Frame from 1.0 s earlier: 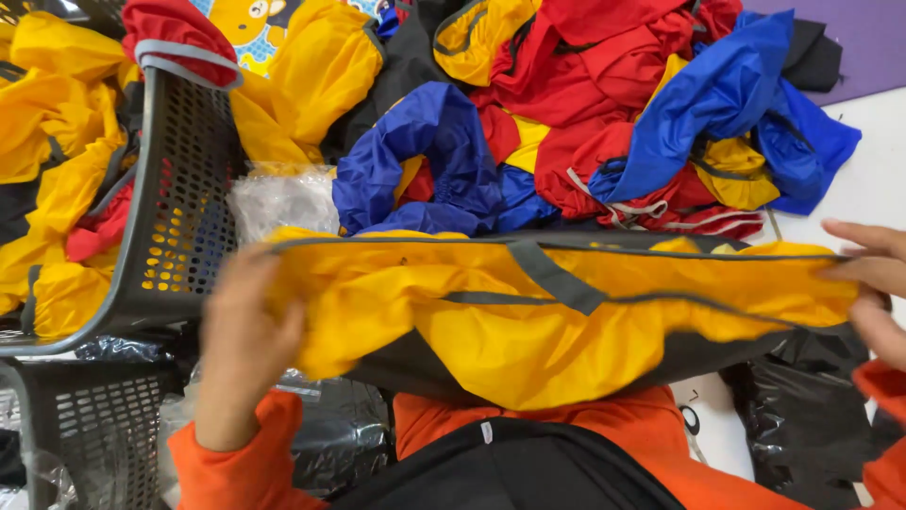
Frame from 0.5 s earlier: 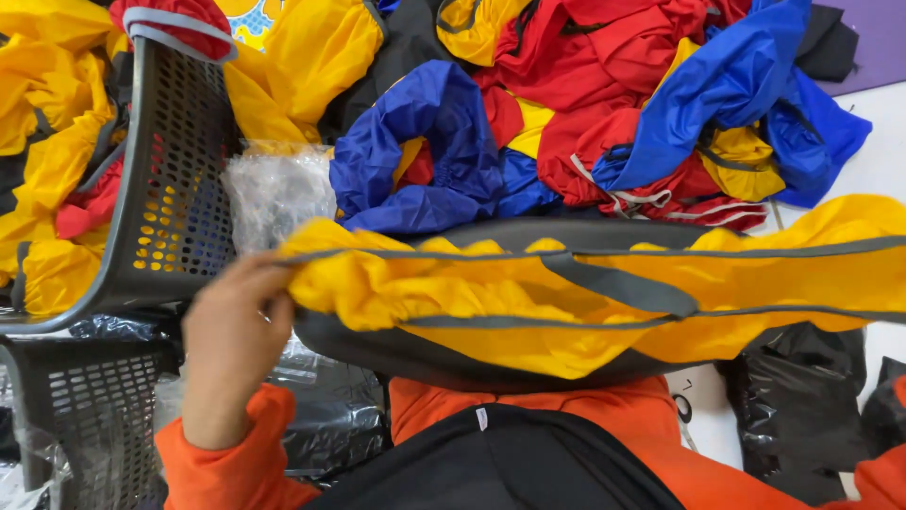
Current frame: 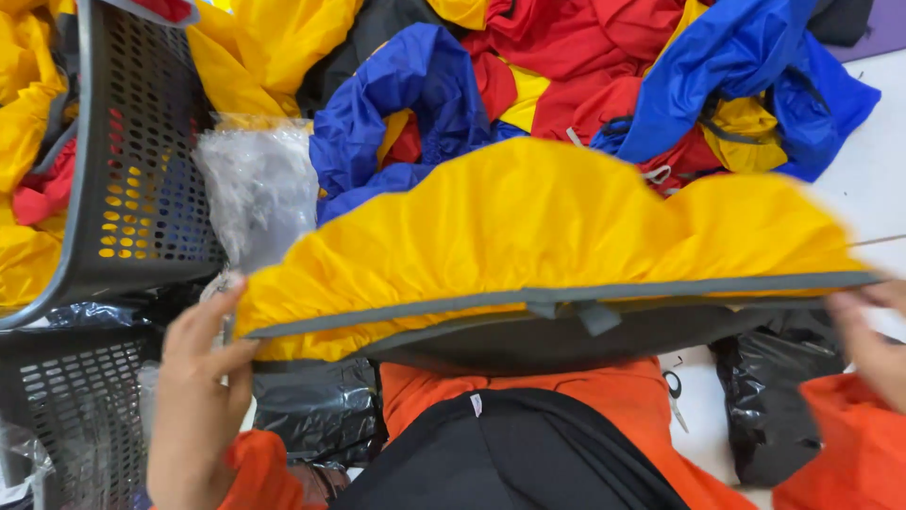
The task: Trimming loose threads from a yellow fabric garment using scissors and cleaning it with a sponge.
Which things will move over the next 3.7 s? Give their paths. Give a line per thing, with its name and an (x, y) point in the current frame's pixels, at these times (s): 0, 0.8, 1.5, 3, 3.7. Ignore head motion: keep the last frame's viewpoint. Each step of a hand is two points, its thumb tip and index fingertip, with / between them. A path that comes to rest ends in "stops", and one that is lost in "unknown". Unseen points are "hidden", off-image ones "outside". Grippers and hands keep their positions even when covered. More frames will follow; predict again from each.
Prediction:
yellow fabric cover with gray trim: (545, 238) (499, 263) (486, 266) (485, 271) (516, 246)
yellow sponge: hidden (751, 261) (705, 249) (504, 202) (539, 163)
left hand: (244, 353)/(265, 355) (518, 315)/(520, 318) (553, 347)/(561, 306) (558, 347)/(545, 310) (557, 346)/(546, 305)
right hand: (807, 306)/(809, 300) (740, 267)/(797, 236) (694, 262)/(719, 249) (500, 219)/(519, 196) (528, 167)/(547, 149)

